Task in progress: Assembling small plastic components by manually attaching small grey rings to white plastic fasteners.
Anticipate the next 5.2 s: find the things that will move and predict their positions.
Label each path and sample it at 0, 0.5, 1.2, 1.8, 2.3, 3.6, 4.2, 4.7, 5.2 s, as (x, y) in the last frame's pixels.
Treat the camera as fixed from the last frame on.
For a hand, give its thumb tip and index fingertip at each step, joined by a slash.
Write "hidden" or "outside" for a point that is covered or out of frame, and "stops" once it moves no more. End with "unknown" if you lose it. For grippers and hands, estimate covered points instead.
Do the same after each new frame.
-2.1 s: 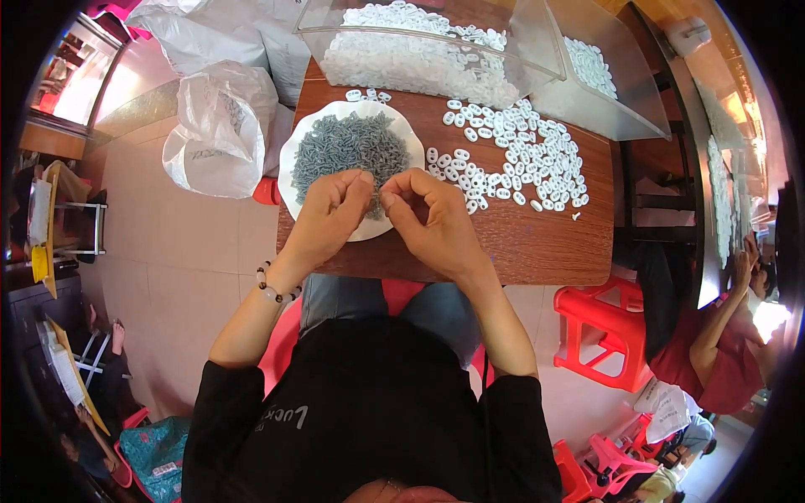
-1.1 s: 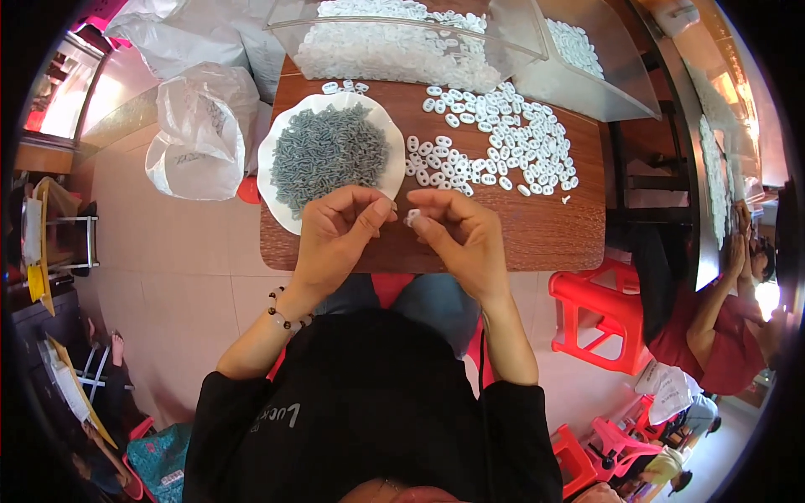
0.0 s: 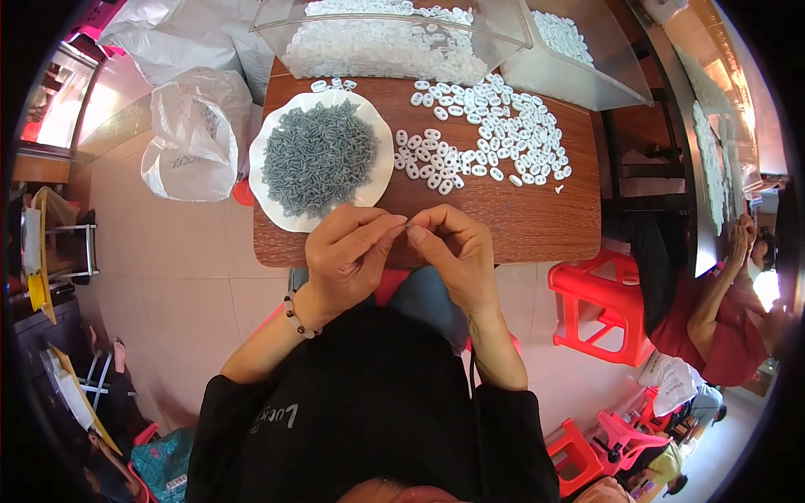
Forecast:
small grey spring: (407, 224) hidden hidden (376, 222) hidden (424, 248) (429, 261) (433, 265) (436, 269)
left hand: (394, 229)/(399, 218) (392, 229)/(393, 220) (385, 220)/(384, 214) (363, 198)/(362, 213) (394, 243)/(391, 257) (407, 243)/(404, 267) (422, 263)/(425, 268) (424, 258)/(427, 260) (431, 266)/(431, 270)
right hand: (413, 231)/(411, 229) (408, 227)/(408, 224) (397, 221)/(398, 218) (387, 226)/(389, 221) (432, 210)/(433, 204) (440, 263)/(441, 249) (437, 272)/(441, 267) (447, 263)/(445, 250) (451, 267)/(450, 258)

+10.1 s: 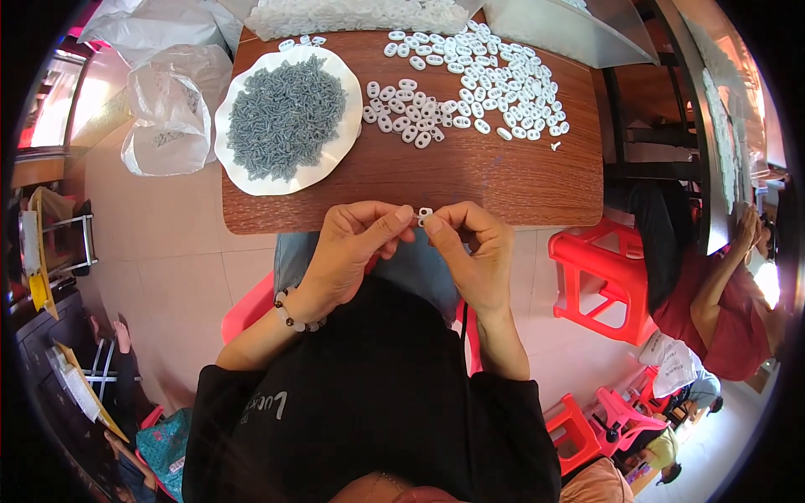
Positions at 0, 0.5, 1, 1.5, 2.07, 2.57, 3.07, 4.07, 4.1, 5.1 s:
small white two-hole fastener insert: (425, 216) (421, 217) (487, 201) (467, 201) (460, 220) (450, 222) (449, 219) (443, 246) (444, 246) hidden
small grey spring: (415, 216) (447, 206) (477, 196) (457, 197) (447, 216) (438, 218) (438, 216) hidden hidden hidden
white oval fastener shell: (423, 140) (423, 140) (423, 140) (425, 168) (429, 206) (426, 211) (425, 209) (433, 242) (433, 242) hidden
left hand: (402, 211)/(413, 219) (403, 214)/(415, 219) (424, 158)/(414, 141) (427, 148)/(418, 141) (418, 192)/(435, 204) (412, 198)/(427, 209) (412, 199)/(425, 207) (421, 237)/(428, 242) (421, 239)/(428, 245) (445, 262)/(443, 264)
right hand: (432, 221)/(430, 227) (429, 222)/(429, 229) (488, 207)/(485, 214) (472, 207)/(469, 211) (465, 224)/(460, 228) (455, 227)/(452, 232) (454, 225)/(453, 230) (436, 257)/(431, 211) (435, 259)/(429, 211) (443, 262)/(436, 229)

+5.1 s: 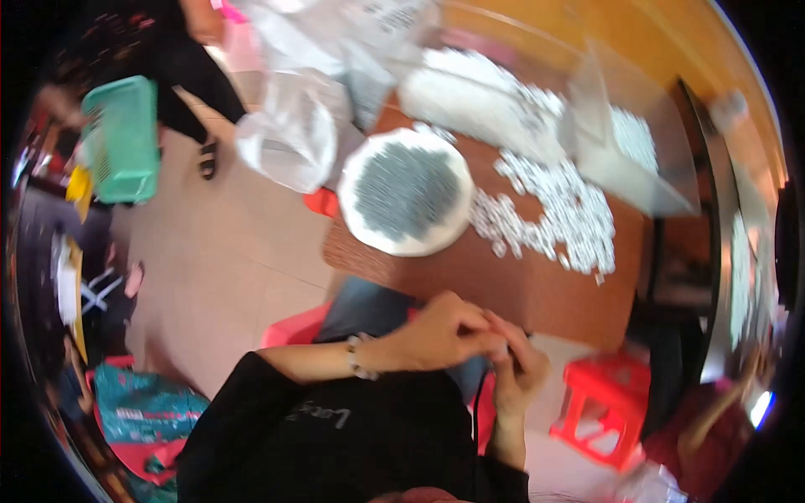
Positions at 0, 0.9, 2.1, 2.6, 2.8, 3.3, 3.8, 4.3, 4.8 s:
small white two-hole fastener insert: (514, 248) (514, 248) (514, 248) (512, 250) (511, 250) (516, 266) (514, 281) (512, 297) (506, 304)
left hand: (500, 344)/(496, 346) (501, 339)/(501, 347) (453, 291)/(458, 305) (474, 295)/(479, 292) (486, 280)/(495, 272) (481, 265)/(487, 256) (471, 253)/(478, 241) (498, 288)/(494, 290) (495, 304)/(493, 311)
right hand: (498, 344)/(496, 320) (493, 344)/(495, 318) (603, 196)/(602, 192) (515, 253)/(524, 249) (515, 255)/(523, 252) (518, 268)/(521, 265) (514, 285)/(519, 279) (510, 302)/(514, 288) (501, 312)/(506, 305)

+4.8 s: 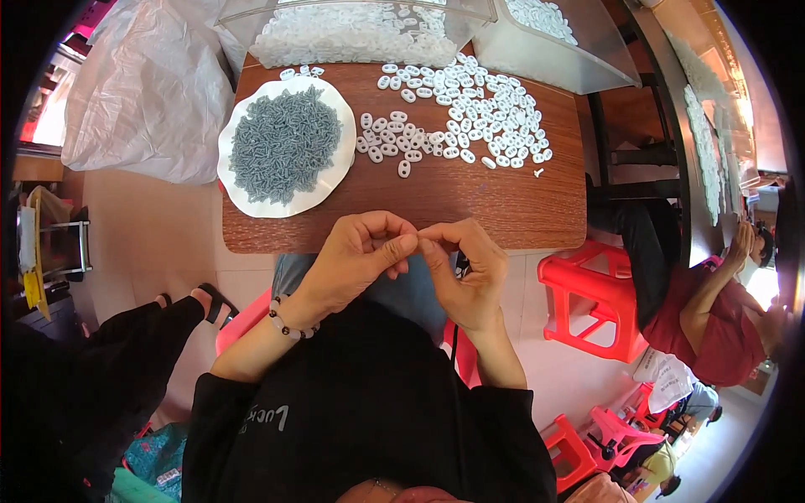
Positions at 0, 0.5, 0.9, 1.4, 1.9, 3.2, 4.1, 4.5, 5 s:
small white two-hole fastener insert: (428, 231) (424, 241) (420, 242) (414, 245) (416, 232) (448, 228) (423, 242) (433, 243) (429, 248)
small grey spring: hidden (415, 244) (413, 240) (411, 236) (409, 232) (440, 230) (432, 236) (428, 239) (419, 244)
white oval fastener shell: (404, 169) (404, 169) (404, 169) (404, 169) (404, 169) (407, 209) (416, 237) (410, 235) (409, 235)
left hand: (414, 236)/(416, 243) (408, 241)/(405, 241) (406, 242)/(403, 240) (406, 247)/(400, 243) (402, 228)/(404, 228) (397, 197)/(408, 200) (408, 236)/(419, 227) (401, 230)/(415, 231) (400, 229)/(413, 230)
right hand: (424, 242)/(427, 233) (428, 245)/(432, 222) (426, 244)/(428, 224) (422, 246)/(421, 234) (424, 233)/(425, 220) (454, 228)/(453, 223) (430, 242)/(425, 240) (440, 243)/(435, 241) (433, 245)/(436, 248)

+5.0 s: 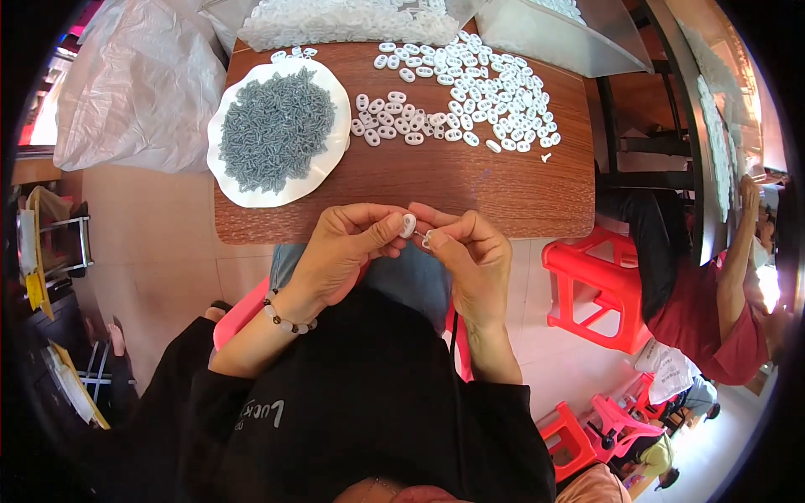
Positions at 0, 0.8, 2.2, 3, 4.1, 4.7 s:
small white two-hole fastener insert: (429, 239) (421, 238) (422, 259) (427, 288) hidden hidden
white oval fastener shell: (407, 225) (404, 225) (411, 258) (415, 285) (440, 214) (460, 210)
left hand: (398, 219)/(412, 218) (390, 221)/(405, 216) (402, 257)/(414, 251) (415, 282)/(413, 294) (436, 207)/(445, 227) (446, 193)/(460, 225)
right hand: (434, 236)/(437, 239) (430, 232)/(433, 240) (426, 265)/(428, 257) (422, 307)/(405, 259) (458, 219)/(432, 208) (506, 197)/(455, 190)

